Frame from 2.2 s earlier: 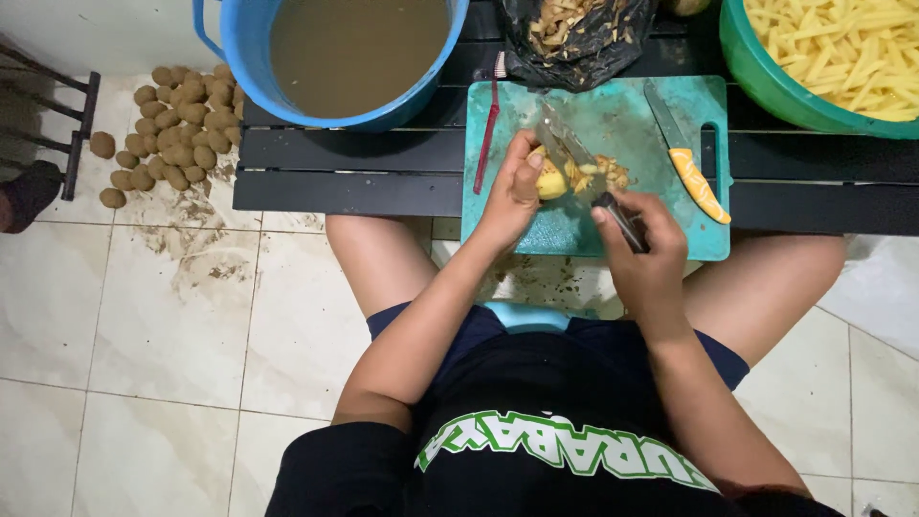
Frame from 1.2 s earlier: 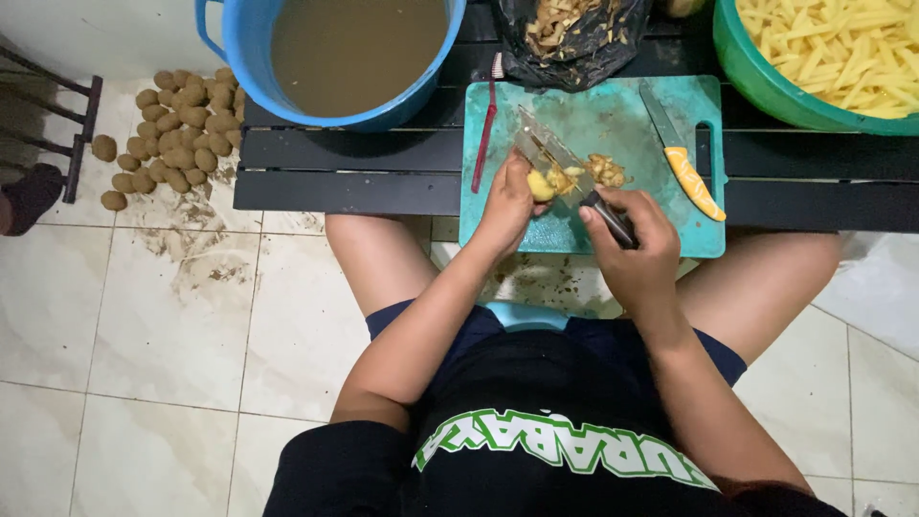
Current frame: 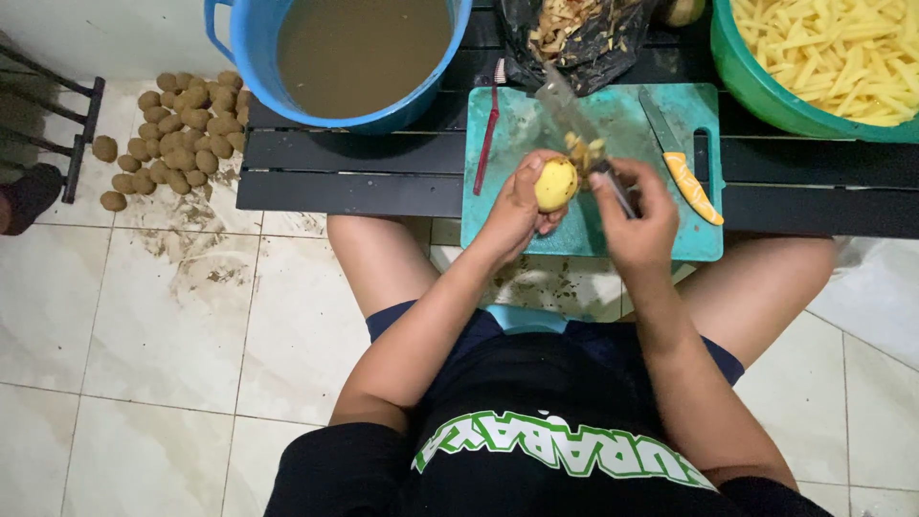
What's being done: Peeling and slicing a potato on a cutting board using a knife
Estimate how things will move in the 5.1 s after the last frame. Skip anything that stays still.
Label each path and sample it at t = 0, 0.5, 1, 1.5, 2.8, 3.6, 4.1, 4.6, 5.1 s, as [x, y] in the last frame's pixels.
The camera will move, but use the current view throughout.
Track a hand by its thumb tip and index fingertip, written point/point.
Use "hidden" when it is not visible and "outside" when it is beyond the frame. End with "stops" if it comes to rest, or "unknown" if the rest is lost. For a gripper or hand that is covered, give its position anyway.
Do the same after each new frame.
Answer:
peeled yellow potato: [556, 184] [530, 179] [529, 168] [549, 185] [537, 174] hidden hidden [543, 181] [534, 173]
black-handled peeler knife: [587, 145] [573, 189] [590, 176] [590, 166] [623, 147] [633, 145] [638, 147] [648, 161] [628, 171]
left hand: [536, 159]/[562, 161] [511, 143]/[548, 162] [509, 138]/[534, 143] [530, 154]/[559, 164] [555, 188]/[570, 146] [608, 152]/[607, 147] [602, 160]/[601, 155] [560, 161]/[565, 155] [547, 190]/[537, 149]
right hand: [595, 179]/[609, 169] [574, 218]/[593, 207] [594, 204]/[609, 192] [593, 195]/[609, 185] [639, 195]/[646, 171] [637, 193]/[650, 170] [640, 201]/[655, 175] [651, 213]/[665, 189] [633, 216]/[648, 195]

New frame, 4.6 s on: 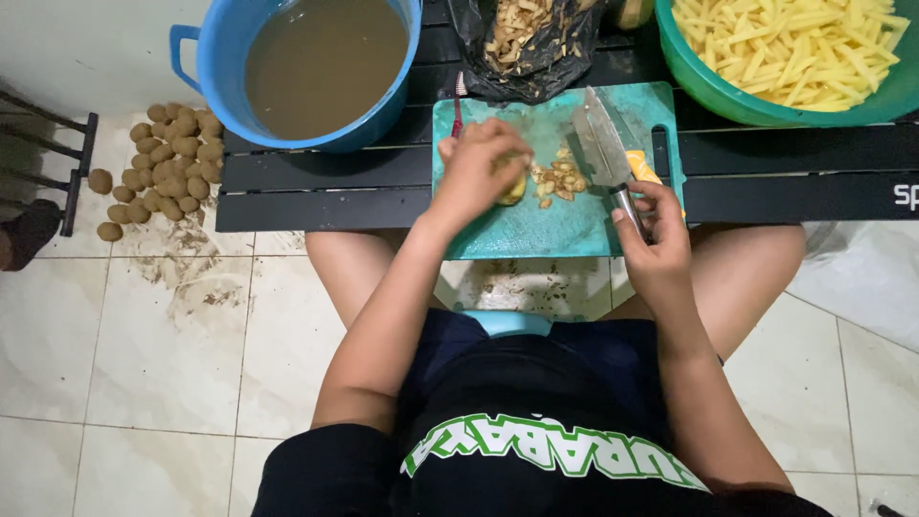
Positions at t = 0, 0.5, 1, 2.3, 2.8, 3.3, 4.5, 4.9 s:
peeled yellow potato: [511, 188] [502, 181] [516, 195] [513, 207] [530, 208] [506, 201] stops
black-handled peeler knife: [610, 162] [593, 173] [564, 183] [534, 206] [564, 157] [542, 211] [533, 206] [525, 190]
left hand: [526, 168]/[530, 162] [515, 197]/[503, 158] [517, 211]/[523, 168] [495, 195]/[515, 176] [518, 191]/[540, 180] [486, 175]/[509, 167] stops
right hand: [618, 213]/[629, 188] [601, 217]/[614, 195] [583, 220]/[583, 207] [552, 230]/[556, 215] [574, 190]/[583, 182] [558, 232]/[564, 218] [542, 231]/[553, 219] [533, 214]/[547, 199]

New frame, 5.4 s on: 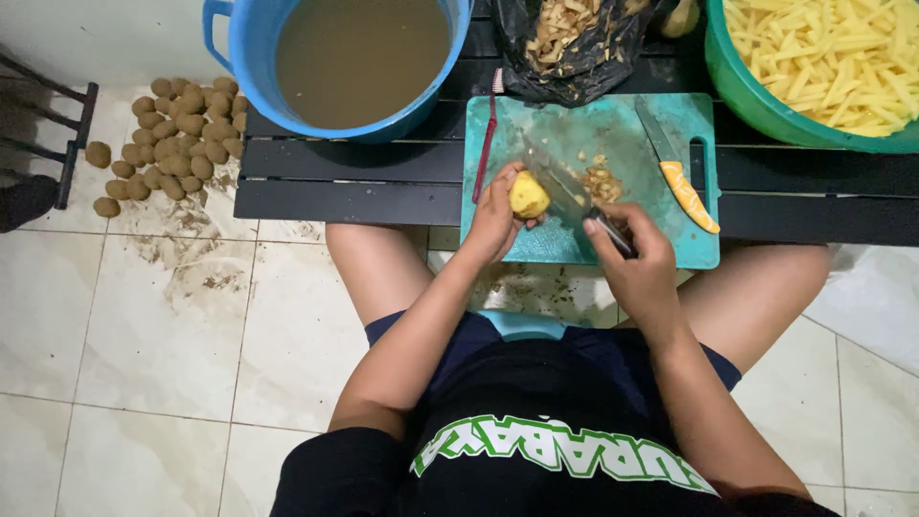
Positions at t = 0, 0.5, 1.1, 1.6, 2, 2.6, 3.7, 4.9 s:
peeled yellow potato: [528, 195] [538, 207] [532, 208] [535, 186] [536, 188] [543, 187] [548, 189] [522, 184]
black-handled peeler knife: [576, 198] [571, 210] [577, 214] [584, 208] [584, 204] [593, 187] [597, 206] [582, 219]
left hand: [512, 170]/[529, 169] [524, 175]/[539, 169] [513, 181]/[531, 164] [519, 164]/[538, 157] [523, 170]/[528, 159] [561, 211]/[544, 162] [557, 220]/[566, 179] [501, 166]/[520, 157]
right hand: [589, 224]/[598, 215] [579, 233]/[592, 220] [586, 240]/[598, 222] [596, 238]/[597, 225] [592, 240]/[603, 221] [591, 231]/[600, 218] [615, 240]/[616, 233] [596, 244]/[596, 238]

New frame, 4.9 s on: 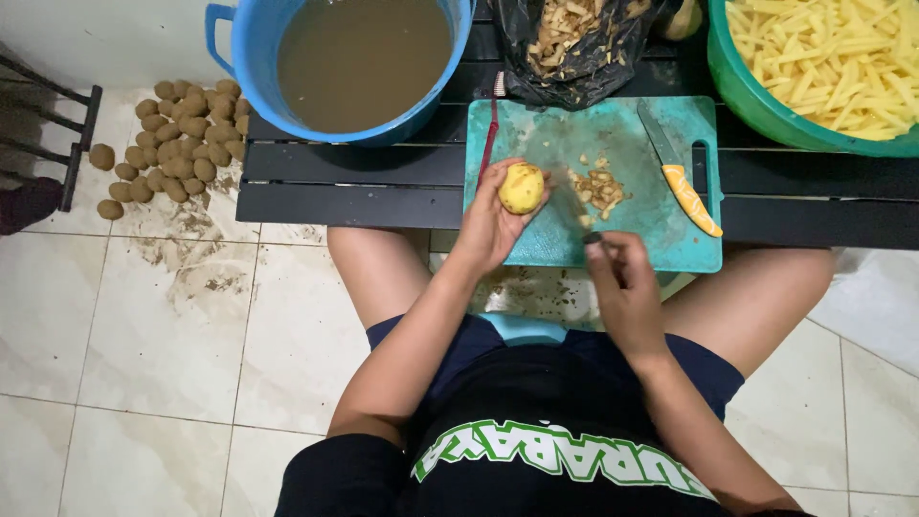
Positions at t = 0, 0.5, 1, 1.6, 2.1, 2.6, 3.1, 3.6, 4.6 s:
peeled yellow potato: [521, 188] [533, 184] [526, 202] [519, 201] [541, 210] [523, 202] [543, 209] [527, 204] [523, 195]
black-handled peeler knife: [582, 223] [553, 227] [551, 208] [559, 221] [577, 196] [568, 223] [596, 179] [579, 234] [565, 237]
left hand: [501, 170]/[519, 161] [510, 182]/[524, 165] [508, 185]/[518, 168] [495, 174]/[511, 169] [520, 182]/[545, 179] [499, 171]/[516, 173] [522, 180]/[544, 181] [506, 175]/[524, 176] [499, 169]/[532, 178]
right hand: [596, 248]/[596, 242] [566, 252]/[578, 243] [561, 238]/[573, 232] [568, 249]/[583, 241] [580, 217]/[596, 211] [581, 247]/[590, 241] [610, 205]/[619, 202] [594, 254]/[605, 251] [580, 259]/[590, 249]

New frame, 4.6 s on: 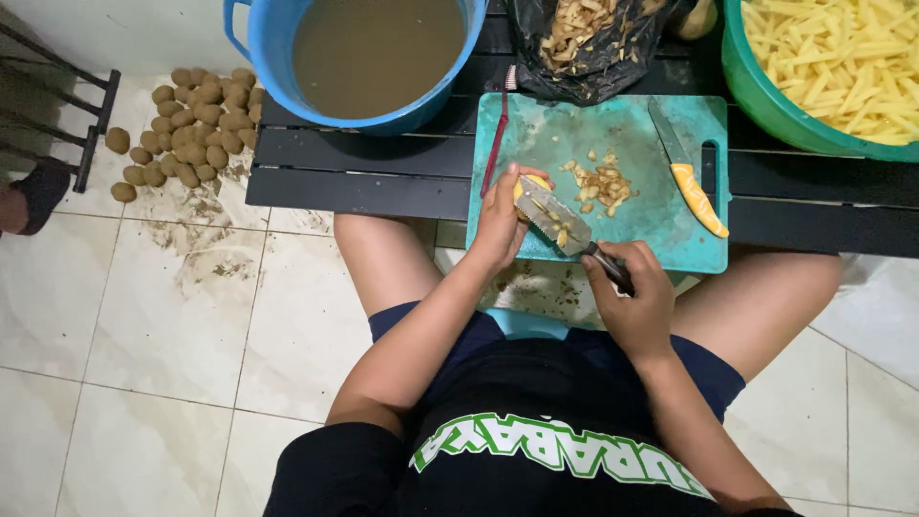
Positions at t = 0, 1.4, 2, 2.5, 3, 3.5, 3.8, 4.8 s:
peeled yellow potato: [531, 191] [546, 211] [526, 204] [534, 191] [541, 180] [544, 184] [542, 186] [536, 184]
black-handled peeler knife: [573, 234] [580, 210] [572, 224] [587, 208] [590, 210] [596, 214] [586, 202] [577, 228]
left hand: [509, 164]/[541, 174] [524, 183]/[538, 195] [508, 169]/[528, 175] [505, 169]/[534, 167] [546, 192]/[542, 153] [544, 191]/[541, 157] [548, 192]/[547, 160] [505, 160]/[535, 161]
right hand: [587, 256]/[597, 247] [586, 230]/[604, 225] [578, 246]/[594, 242] [594, 227]/[611, 226] [594, 235]/[616, 236] [603, 236]/[621, 232] [591, 227]/[612, 227] [587, 247]/[605, 242]

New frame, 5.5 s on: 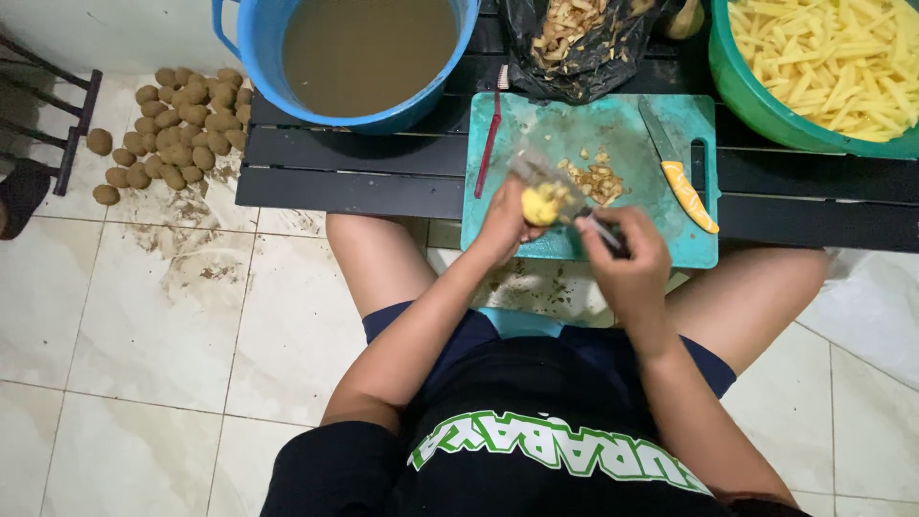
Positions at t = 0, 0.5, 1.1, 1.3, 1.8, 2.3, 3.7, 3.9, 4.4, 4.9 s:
peeled yellow potato: [540, 204] [527, 203] [534, 199] [539, 202] [541, 194] [525, 185] [528, 191] [532, 193] [531, 197] [537, 192]
black-handled peeler knife: [569, 204] [575, 218] [576, 220] [586, 205] [601, 199] [569, 206] [568, 207] [568, 201] [588, 219] [620, 209]
left hand: [518, 172]/[536, 181] [512, 163]/[533, 169] [492, 160]/[547, 168] [494, 160]/[549, 174] [506, 160]/[541, 169] [508, 158]/[523, 160] [503, 163]/[523, 165] [509, 166]/[524, 166] [495, 164]/[538, 167] [521, 166]/[531, 162]
right hand: [578, 220]/[596, 216] [584, 239]/[601, 234] [583, 242]/[601, 235] [596, 219]/[611, 216] [611, 222]/[624, 219] [574, 231]/[593, 228] [578, 230]/[595, 228] [577, 222]/[595, 222] [597, 237]/[610, 232] [626, 228]/[643, 226]

